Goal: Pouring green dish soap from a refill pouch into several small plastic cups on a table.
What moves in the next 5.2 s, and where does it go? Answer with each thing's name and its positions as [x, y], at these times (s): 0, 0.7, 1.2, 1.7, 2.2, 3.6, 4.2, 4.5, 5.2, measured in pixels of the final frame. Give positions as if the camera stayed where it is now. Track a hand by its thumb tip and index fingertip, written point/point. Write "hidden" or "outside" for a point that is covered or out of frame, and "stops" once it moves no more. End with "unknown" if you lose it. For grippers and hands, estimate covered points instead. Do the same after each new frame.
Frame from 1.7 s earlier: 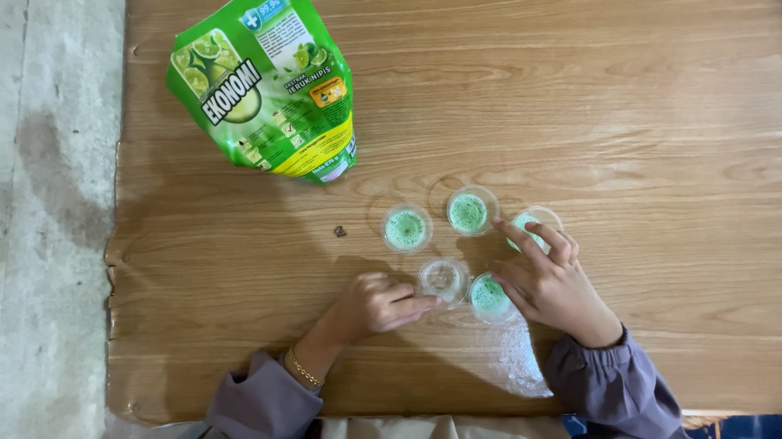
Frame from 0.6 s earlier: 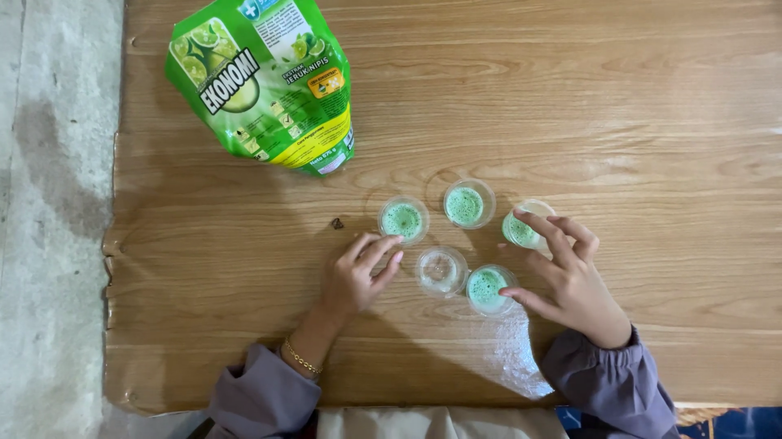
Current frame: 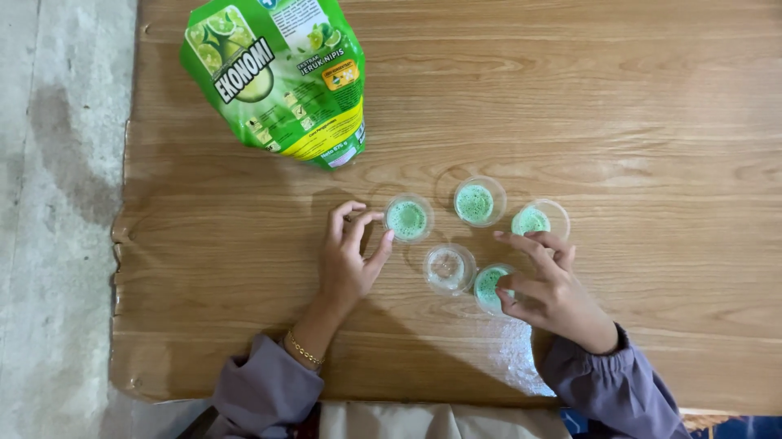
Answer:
small clear plastic cup: [408, 218] [408, 218] [404, 225] [402, 224] [404, 226] [462, 177] [473, 167] [478, 167] [484, 174]
left hand: [391, 235]/[377, 216] [390, 231]/[377, 231] [386, 228]/[373, 229] [384, 232]/[372, 234] [385, 232]/[373, 234] [439, 180]/[423, 187] [456, 171]/[445, 173] [462, 172]/[451, 174] [463, 179]/[453, 181]
right hand: [501, 302]/[507, 291] [499, 290]/[499, 285] [496, 291]/[494, 284] [498, 287]/[496, 283] [502, 285]/[499, 281] [590, 214]/[609, 192] [579, 209]/[591, 186] stops

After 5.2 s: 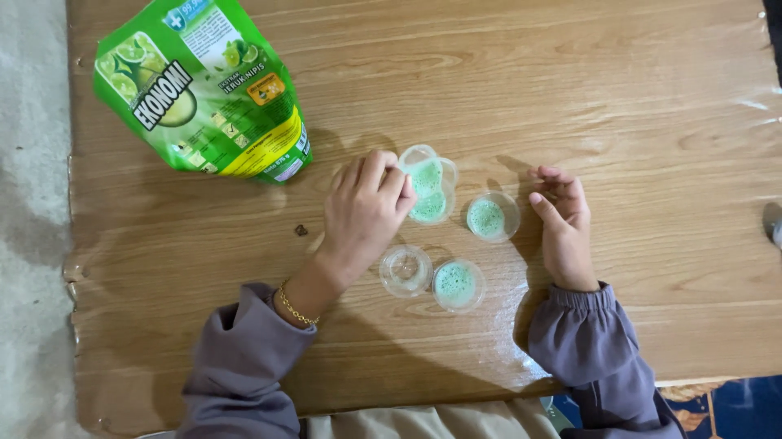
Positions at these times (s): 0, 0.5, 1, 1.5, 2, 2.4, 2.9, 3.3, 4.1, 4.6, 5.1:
small clear plastic cup: [425, 172] [474, 176] [505, 185] [517, 189] [519, 189] [515, 188] [498, 200] [478, 239] [470, 262] [448, 262] [399, 252]
left hand: [408, 178]/[397, 181] [452, 177]/[439, 178] [487, 186]/[472, 184] [493, 184]/[483, 186] [498, 190]/[486, 192] [496, 192]/[481, 196] [480, 201]/[469, 196] [459, 248]/[446, 245] [452, 271]/[437, 276] [429, 266]/[413, 266] [377, 259]/[364, 264]
right hand: [534, 197]/[543, 171] [532, 197]/[536, 174] [535, 193]/[533, 172] [529, 192]/[530, 173] [529, 192]/[529, 173] [527, 193]/[530, 173] [533, 190]/[523, 174] [530, 192]/[521, 175] [530, 191]/[519, 179] stops

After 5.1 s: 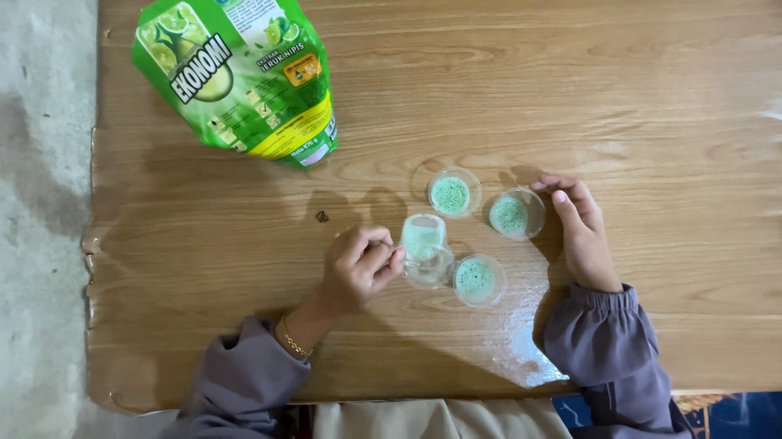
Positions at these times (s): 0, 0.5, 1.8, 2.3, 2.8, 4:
small clear plastic cup: [425, 243] [428, 247] [428, 243] [430, 244] [429, 250] [435, 265]
left hand: [402, 248]/[390, 252] [408, 260]/[389, 261] [414, 263]/[397, 261] [414, 265]/[402, 260] [413, 270]/[402, 263] [418, 281]/[411, 273]
right hand: [557, 193]/[545, 182] [556, 195]/[544, 185] [551, 198]/[539, 189] [545, 201]/[534, 191] [542, 203]/[535, 191] [541, 208]/[532, 196]

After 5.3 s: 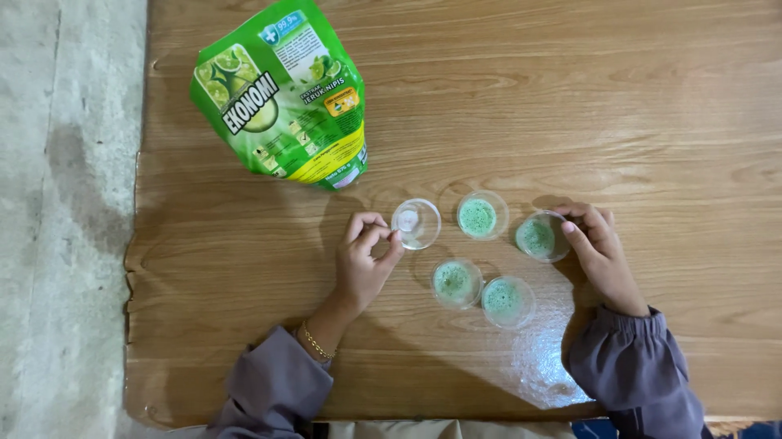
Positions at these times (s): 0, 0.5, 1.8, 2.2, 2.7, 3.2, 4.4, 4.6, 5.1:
small clear plastic cup: [481, 216] [481, 216] [481, 216] [487, 218] [566, 205] [576, 209] stops
left hand: [400, 235]/[389, 239] [401, 234]/[392, 241] [398, 230]/[387, 232] [402, 233]/[395, 225] [409, 242]/[404, 225] [412, 244]/[405, 213] [410, 250]/[398, 213] [407, 254]/[397, 219] [404, 261]/[394, 232]
right hand: [565, 228]/[556, 214] [566, 226]/[556, 215] [507, 217]/[509, 206] [511, 218]/[512, 208] [598, 213]/[600, 219] [604, 219]/[606, 231] [603, 222]/[601, 235] [602, 223]/[601, 237] [598, 219]/[599, 225]

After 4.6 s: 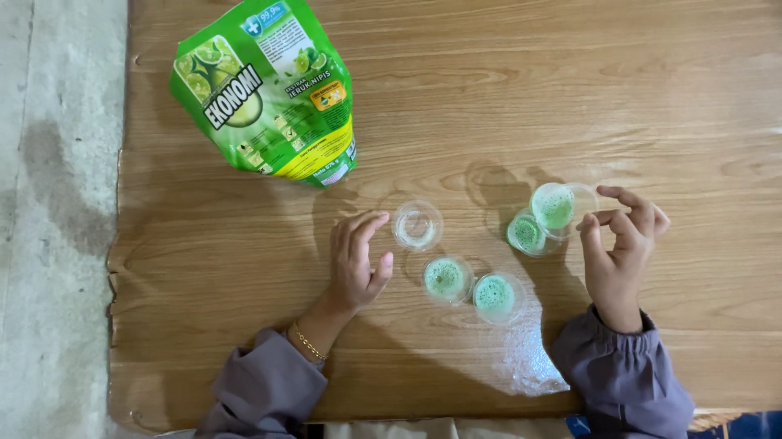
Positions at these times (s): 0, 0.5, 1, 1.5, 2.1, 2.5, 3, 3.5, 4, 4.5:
small clear plastic cup: [560, 207] [557, 203] [556, 200] [555, 198] [555, 194] stops
left hand: [392, 251]/[382, 215] [389, 258]/[379, 228] [387, 257]/[383, 228] [386, 256]/[381, 226] [393, 254]/[396, 226] stops
right hand: [586, 219]/[585, 233] [582, 215]/[583, 220] [579, 211]/[583, 219] [581, 210]/[582, 217] [578, 210]/[581, 217] [580, 209]/[580, 213] stops

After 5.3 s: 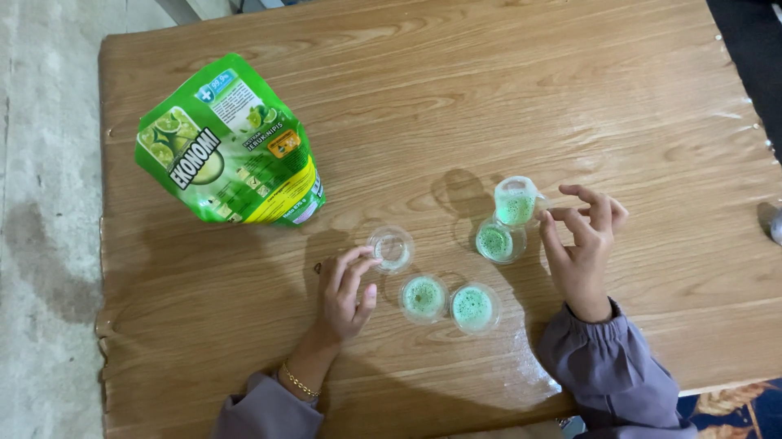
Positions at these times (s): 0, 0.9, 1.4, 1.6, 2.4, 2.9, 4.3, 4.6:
small clear plastic cup: [518, 201] [513, 204] [515, 208] [506, 219] [481, 247] [479, 250] [474, 269] [473, 270]
left hand: [374, 284]/[375, 259] [374, 282]/[375, 258] [375, 284]/[376, 260] [374, 283]/[375, 261] [364, 280]/[368, 260] [363, 281]/[368, 260] [446, 361]/[446, 337] [451, 354]/[461, 323]
right hand: [542, 218]/[545, 217] [537, 220]/[541, 219] [539, 221]/[542, 223] [531, 228]/[536, 229] [506, 257]/[511, 251] [507, 258]/[511, 254] [496, 279]/[501, 277] [495, 280]/[501, 276]

